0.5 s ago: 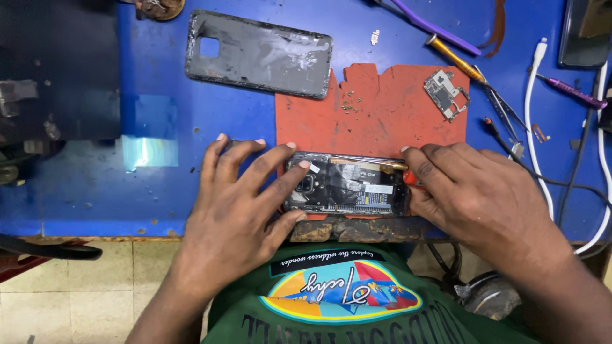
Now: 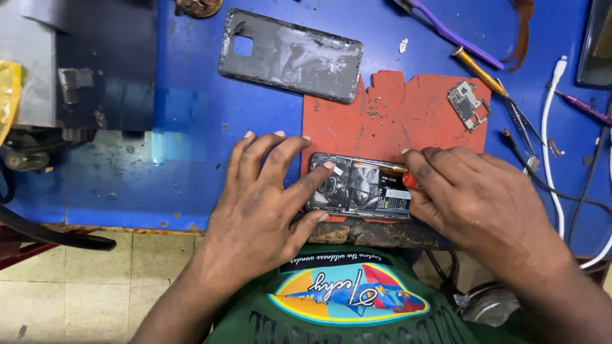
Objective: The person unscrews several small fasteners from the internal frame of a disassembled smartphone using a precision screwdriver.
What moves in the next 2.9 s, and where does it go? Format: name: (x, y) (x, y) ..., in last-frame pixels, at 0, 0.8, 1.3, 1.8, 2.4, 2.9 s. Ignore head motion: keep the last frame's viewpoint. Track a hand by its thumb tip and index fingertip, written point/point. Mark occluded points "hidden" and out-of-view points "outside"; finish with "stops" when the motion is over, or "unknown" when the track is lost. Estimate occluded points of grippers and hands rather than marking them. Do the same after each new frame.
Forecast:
red electric precision screwdriver: (412, 181) (438, 87) (401, 41) outside outside (596, 163)
metal tweezers: (519, 125) (519, 125) (519, 125) (519, 125) (533, 120) (515, 171)
right hand: (411, 198)/(411, 154) (414, 131)/(391, 102) (396, 102)/(362, 85) (591, 135)/outside (531, 134)/(548, 128) (464, 173)/(481, 168)

